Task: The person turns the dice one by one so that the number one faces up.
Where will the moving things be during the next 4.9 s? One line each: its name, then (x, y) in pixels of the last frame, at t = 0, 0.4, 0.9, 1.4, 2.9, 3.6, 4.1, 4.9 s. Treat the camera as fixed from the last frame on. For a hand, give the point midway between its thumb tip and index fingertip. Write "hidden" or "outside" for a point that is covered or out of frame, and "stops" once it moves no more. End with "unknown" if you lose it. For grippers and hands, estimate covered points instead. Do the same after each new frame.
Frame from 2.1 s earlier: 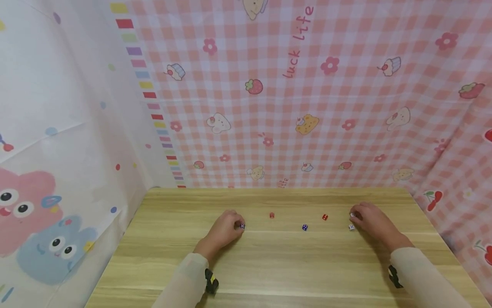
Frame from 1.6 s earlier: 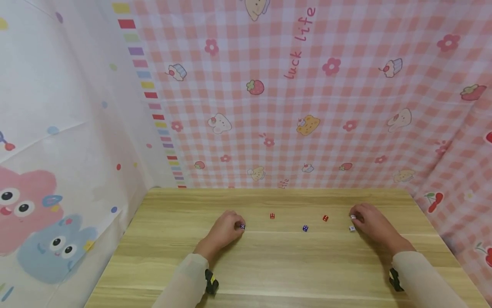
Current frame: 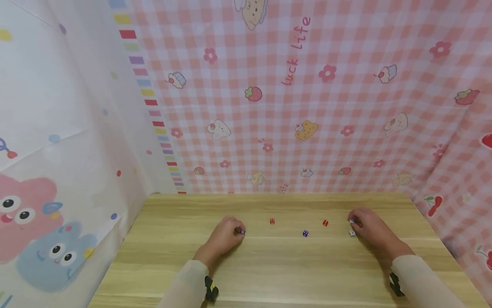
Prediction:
white die: (351, 221) (352, 221) (351, 221) (351, 221) (351, 221) (351, 221) (350, 219) (324, 218)
right hand: (343, 219) (344, 219) (342, 219) (343, 219) (342, 219) (342, 220) (341, 217) (318, 217)

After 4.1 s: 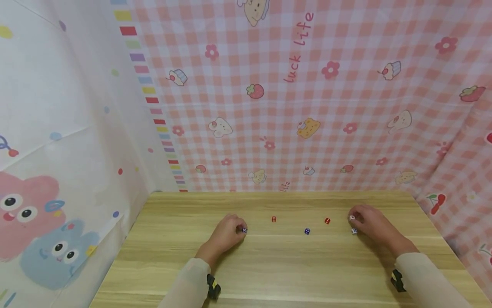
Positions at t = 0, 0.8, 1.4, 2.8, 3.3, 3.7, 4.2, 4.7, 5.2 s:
white die: (352, 217) (326, 216) (306, 224) (293, 240) stops
right hand: (343, 216) (320, 216) (300, 223) (288, 238) (291, 235) (301, 228) (322, 223) (341, 226) (345, 228)

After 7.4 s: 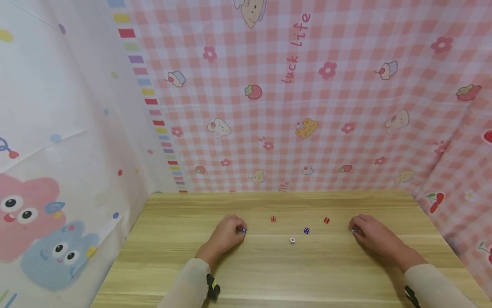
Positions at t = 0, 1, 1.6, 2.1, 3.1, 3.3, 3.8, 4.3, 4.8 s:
white die: (354, 230) (353, 230) (353, 229) (353, 229) (347, 229) (341, 229) (323, 234) (312, 238) (309, 240)
right hand: (345, 227) (345, 226) (346, 227) (346, 227) (339, 228) (333, 228) (317, 232) (307, 236) (304, 238)

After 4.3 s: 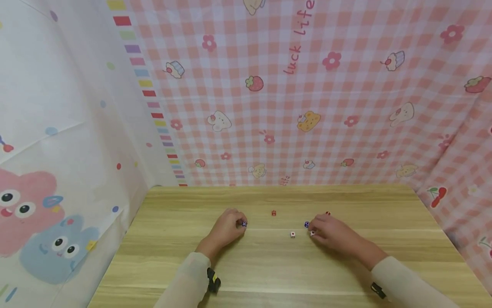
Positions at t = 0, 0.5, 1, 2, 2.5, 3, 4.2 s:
right hand: (307, 231) (305, 232) (305, 232) (309, 228) (321, 217) stops

